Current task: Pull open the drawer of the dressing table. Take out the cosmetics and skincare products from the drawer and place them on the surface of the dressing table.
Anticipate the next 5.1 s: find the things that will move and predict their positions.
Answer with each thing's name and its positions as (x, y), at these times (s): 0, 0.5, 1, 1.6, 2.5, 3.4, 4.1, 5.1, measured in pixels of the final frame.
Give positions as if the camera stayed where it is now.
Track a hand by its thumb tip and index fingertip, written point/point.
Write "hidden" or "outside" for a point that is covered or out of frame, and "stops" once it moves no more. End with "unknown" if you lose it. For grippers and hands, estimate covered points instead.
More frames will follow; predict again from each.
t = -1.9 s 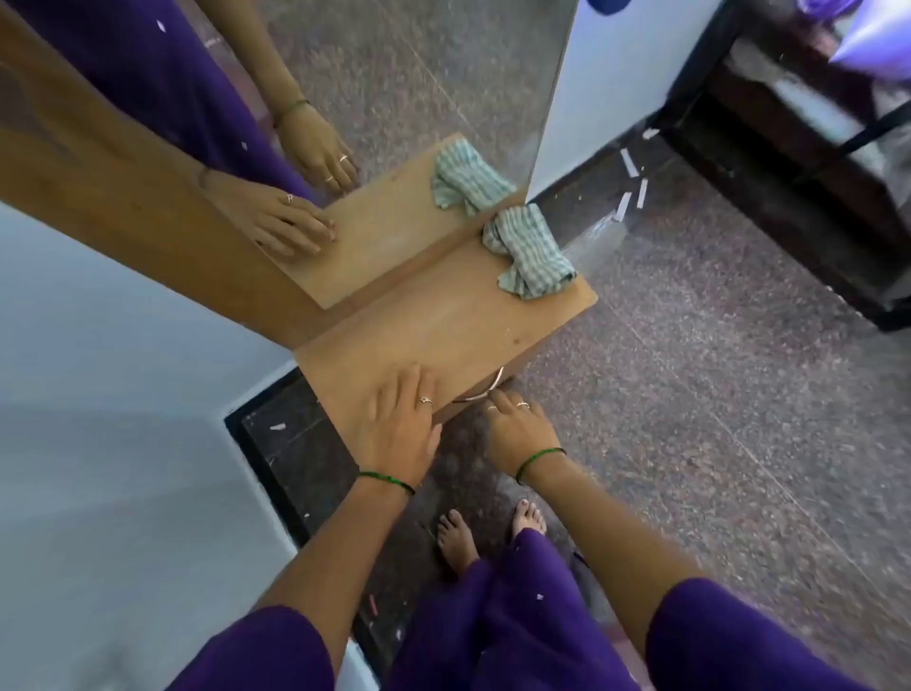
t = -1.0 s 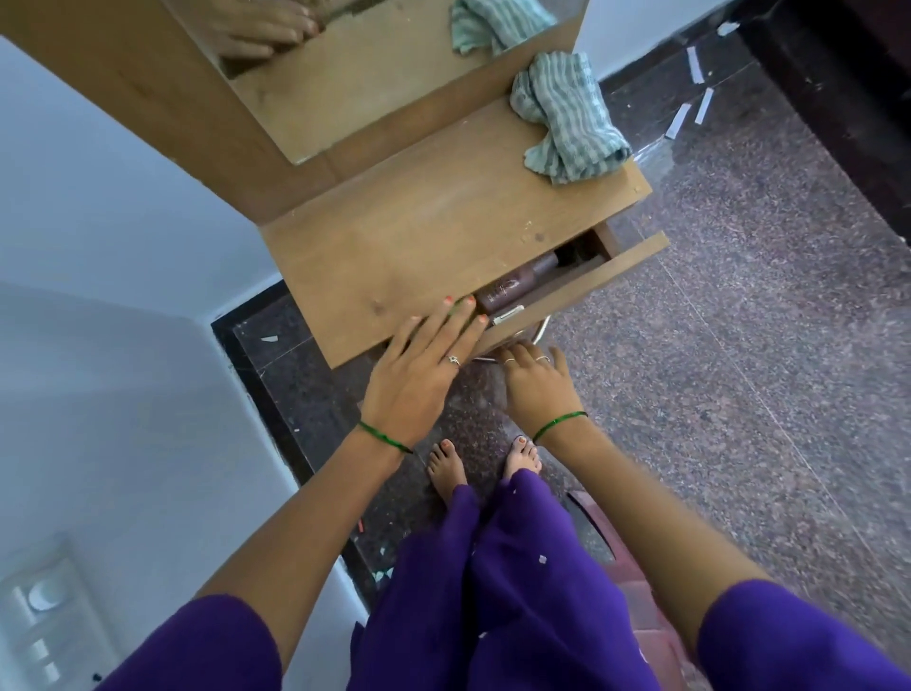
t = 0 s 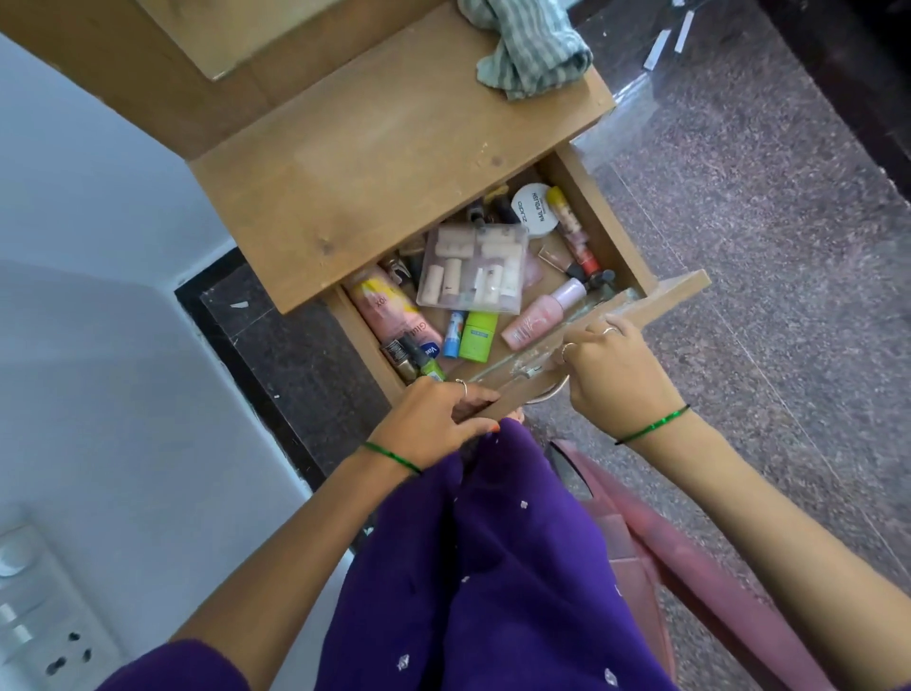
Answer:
pink Vaseline tube: (391, 311) (391, 311) (391, 311) (413, 329) (410, 413) (218, 257) (136, 113) (140, 60)
clear plastic box: (473, 268) (473, 268) (473, 268) (460, 270) (521, 412) (527, 352) (355, 175) (330, 136)
left hand: (493, 425)/(495, 388) (504, 462)/(504, 430) (441, 344)/(444, 343) (384, 322)/(398, 283) (402, 376)/(400, 318) (287, 293)/(255, 275) (242, 159)/(177, 152) (256, 151)/(179, 130)
right hand: (580, 368)/(571, 385) (555, 380)/(552, 389) (545, 331)/(541, 298) (509, 289)/(522, 297) (564, 321)/(567, 326) (576, 296)/(577, 297) (387, 142)/(396, 145) (401, 174)/(405, 108)

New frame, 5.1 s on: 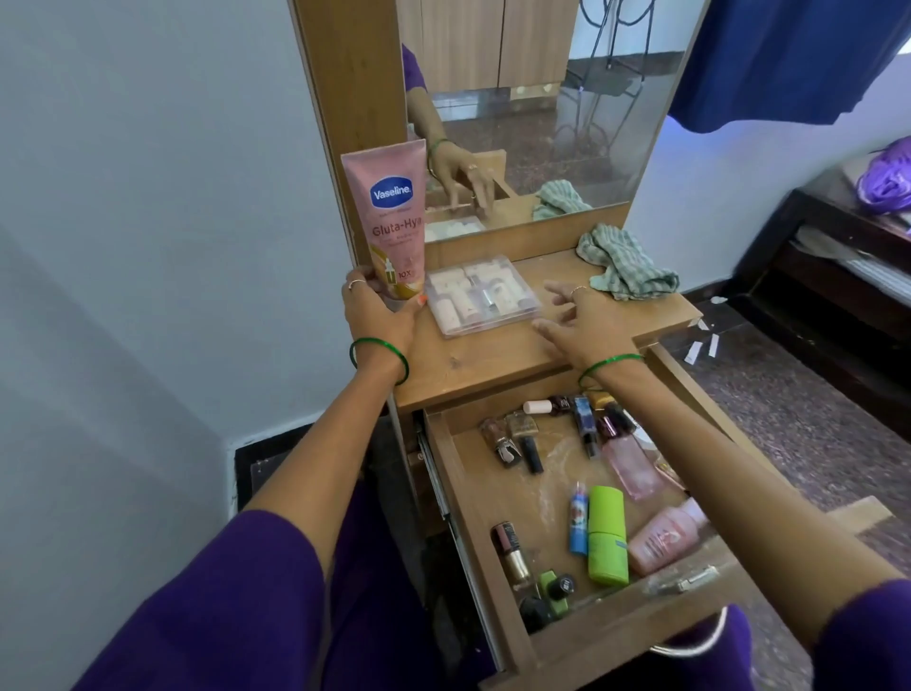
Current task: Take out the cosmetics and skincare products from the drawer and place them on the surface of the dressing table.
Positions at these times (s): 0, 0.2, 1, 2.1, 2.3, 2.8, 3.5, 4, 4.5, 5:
lime green bottle: (608, 534) (608, 534) (599, 537) (608, 467) (605, 463) (612, 426) (494, 328) (459, 331) (424, 314) (416, 297)
brown glitter nail polish: (501, 442) (501, 442) (507, 450) (516, 421) (535, 425) (428, 339) (407, 328) (391, 311) (389, 303) (390, 301)
left hand: (425, 290)/(378, 269) (427, 290)/(376, 270) (502, 432)/(524, 416) (518, 455)/(528, 438) (557, 455)/(548, 425) (452, 352)/(417, 332) (418, 326)/(390, 309) (399, 316)/(381, 293) (399, 318)/(378, 295) (394, 327)/(375, 301)
right hand: (533, 319)/(543, 281) (583, 388)/(577, 369) (561, 521)/(589, 492) (589, 461)/(607, 456) (587, 455)/(602, 452) (591, 426)/(606, 407) (469, 329)/(503, 317) (435, 341)/(461, 310) (427, 346)/(441, 320) (421, 324)/(435, 333)

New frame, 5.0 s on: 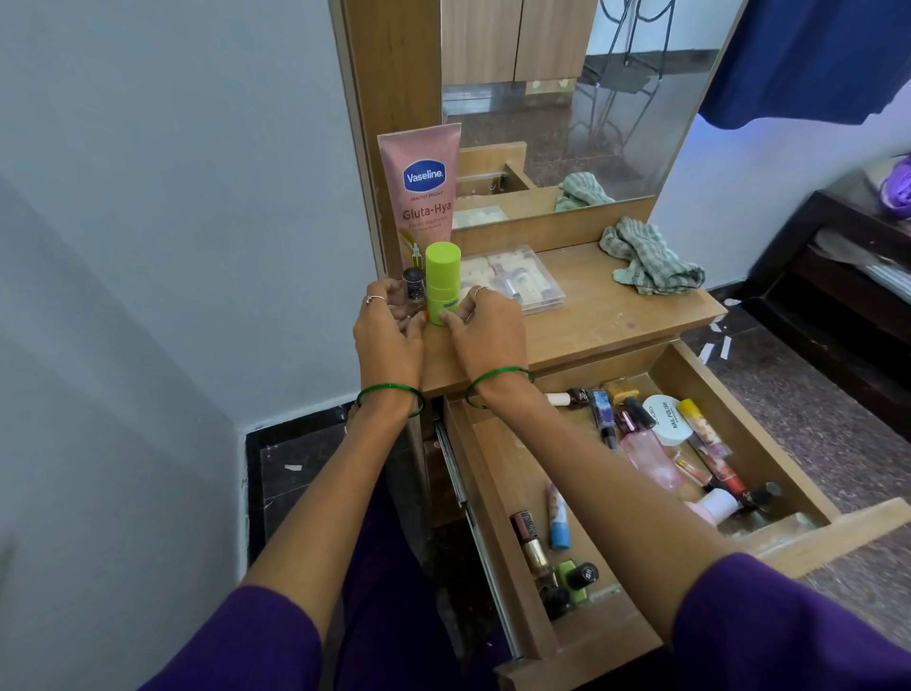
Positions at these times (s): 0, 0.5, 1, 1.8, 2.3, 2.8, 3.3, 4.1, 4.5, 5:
gold nail polish with dark cap: (530, 541) (530, 541) (530, 541) (545, 540) (543, 439) (431, 328) (425, 319) stops
blue and pink lip balm: (558, 516) (558, 516) (558, 516) (587, 500) (590, 489) (582, 430) (491, 339) (448, 315) stops
left hand: (418, 313)/(400, 286) (460, 341)/(447, 315) (545, 495)/(553, 500) (539, 521)/(549, 509) (550, 450)/(545, 427) (444, 322)/(421, 300) (439, 330)/(411, 293) (437, 338)/(413, 307) (444, 351)/(408, 308) (542, 436)/(547, 403)
right hand: (446, 310)/(460, 319) (573, 380)/(585, 388) (561, 483)/(563, 470) (564, 482)/(571, 469) (568, 467)/(588, 467) (573, 410)/(557, 373) (482, 326)/(486, 289) (445, 337)/(450, 313) (485, 359)/(486, 334) (577, 440)/(590, 437)

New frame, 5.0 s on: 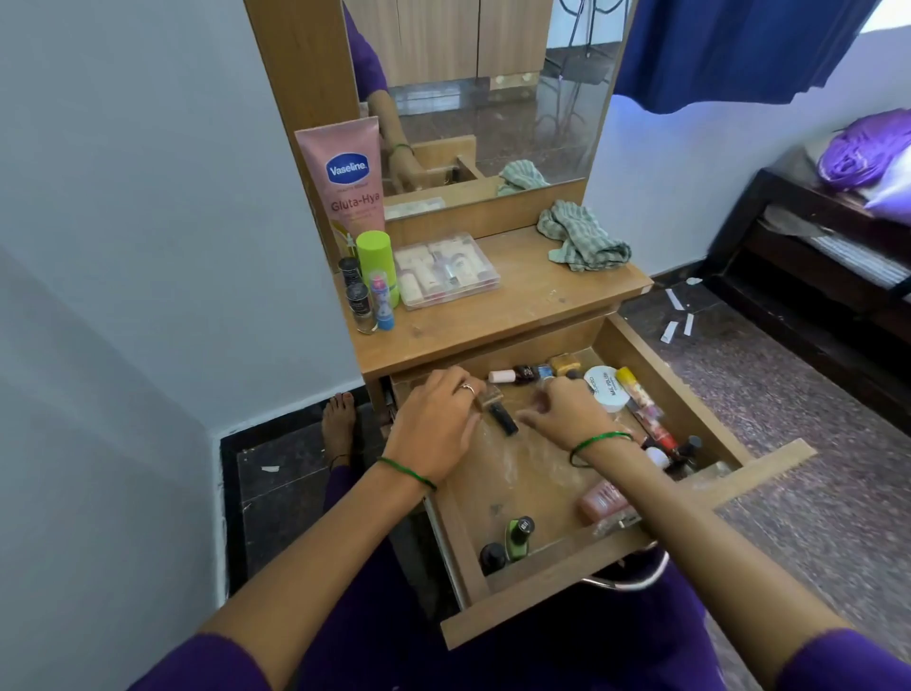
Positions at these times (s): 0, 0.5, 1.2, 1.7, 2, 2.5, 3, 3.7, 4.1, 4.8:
dark nail polish with white cap: (511, 375) (511, 375) (523, 378) (476, 391) (403, 354) (359, 329) (362, 324) (373, 314) stops
square beige nail polish with black cap: (497, 409) (500, 411) (568, 400) (545, 396) (509, 347) (432, 311) (427, 310) (409, 296) stops
left hand: (481, 409)/(485, 378) (478, 400)/(484, 383) (492, 390)/(503, 380) (477, 356)/(469, 375) (402, 320)/(397, 338) (364, 295)/(352, 310) (381, 332)/(355, 315) (380, 332)/(357, 314) (384, 338)/(355, 331) (522, 403)/(547, 381)
right hand: (518, 412)/(532, 409) (510, 413)/(521, 406) (562, 398)/(590, 409) (538, 381)/(567, 399) (500, 334)/(533, 349) (416, 297)/(450, 305) (411, 319)/(437, 300) (413, 320)/(425, 298) (446, 335)/(450, 320) (578, 391)/(582, 370)

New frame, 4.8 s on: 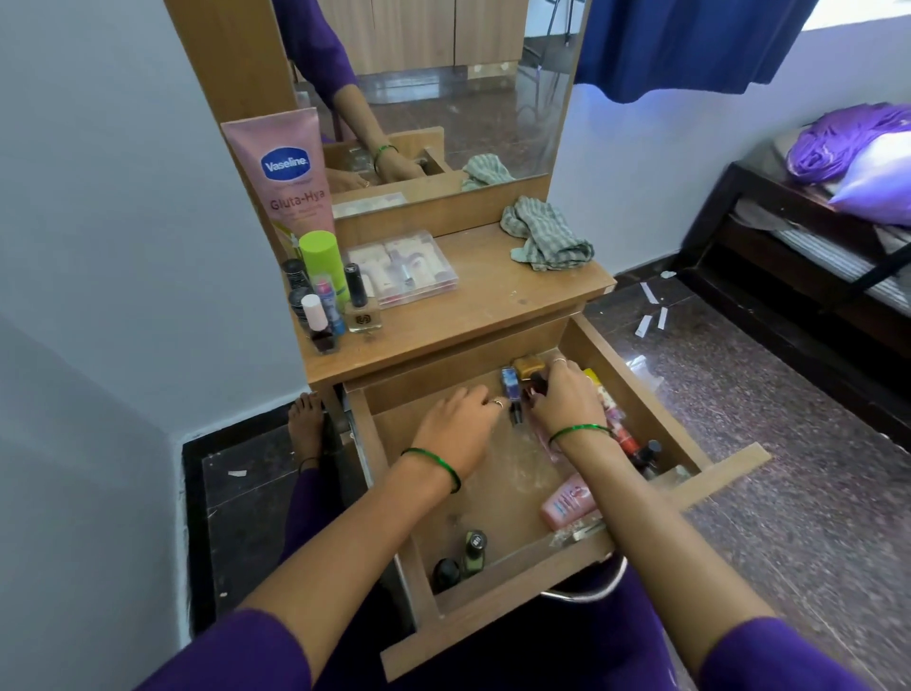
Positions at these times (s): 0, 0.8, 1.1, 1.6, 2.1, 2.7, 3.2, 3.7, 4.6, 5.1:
blue nail polish with grey cap: (512, 392) (531, 398) (473, 363) (361, 323) (361, 320) (370, 317) (365, 307) (344, 309) stops
square yellow nail polish with black cap: (531, 369) (538, 376) (537, 368) (459, 320) (421, 306) (408, 300) (395, 288) stops
green nail polish with black cap: (474, 550) (474, 550) (474, 550) (474, 550) (474, 550) (474, 550) (474, 550) (474, 550) (474, 550) (485, 501)
left hand: (481, 408)/(508, 385) (517, 407)/(518, 411) (478, 368)/(467, 348) (372, 322)/(353, 305) (383, 341)/(357, 319) (367, 347)/(366, 334) (373, 342)/(360, 328) (381, 362)/(375, 343) (462, 515)/(477, 464) (483, 499)/(491, 490)
right hand: (540, 394)/(544, 372) (549, 372)/(552, 384) (538, 358)/(543, 370) (460, 287)/(469, 293) (415, 283)/(429, 282) (411, 319)/(417, 298) (399, 311)/(402, 290) (397, 336)/(395, 316) (413, 354)/(410, 343) (511, 463)/(515, 457)

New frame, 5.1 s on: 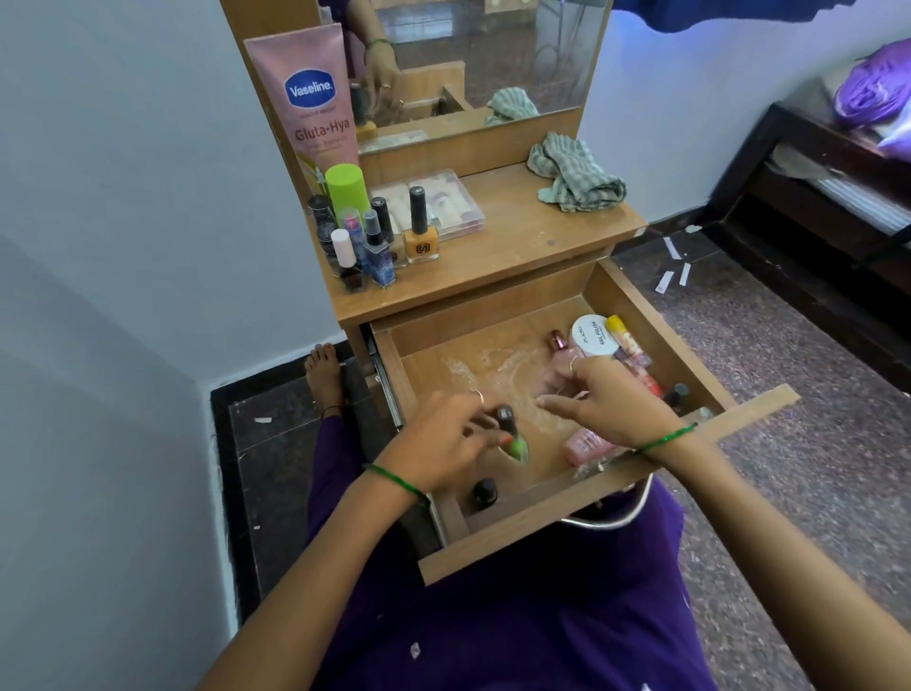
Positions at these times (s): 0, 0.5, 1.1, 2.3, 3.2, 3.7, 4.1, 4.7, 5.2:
green nail polish with black cap: (511, 435) (417, 372) (417, 257) (416, 247) (414, 256) stops
grey nail polish with black cap: (484, 493) (482, 496) (510, 411) (457, 250) (443, 246) stops
round white jar: (595, 336) (595, 336) (595, 336) (595, 336) (595, 336) (586, 334) (592, 309) (436, 187) (427, 182)
pink perfume bottle with metallic cap: (567, 360) (567, 360) (567, 360) (567, 360) (567, 360) (578, 360) (535, 368) (497, 375) (505, 341)
left hand: (509, 432)/(516, 425) (416, 372)/(418, 352) (423, 243)/(411, 224) (412, 272)/(403, 230) (489, 352)/(496, 332) (599, 374)/(591, 358) (589, 386)/(561, 377) (530, 397)/(514, 369) (551, 371)/(536, 314)
right hand: (536, 401)/(540, 396) (459, 484)/(462, 474) (517, 374)/(509, 378) (451, 268)/(460, 240) (603, 314)/(596, 310) (595, 341)/(587, 316) (587, 334)/(573, 272) (443, 208)/(455, 170) (519, 276)/(517, 281)

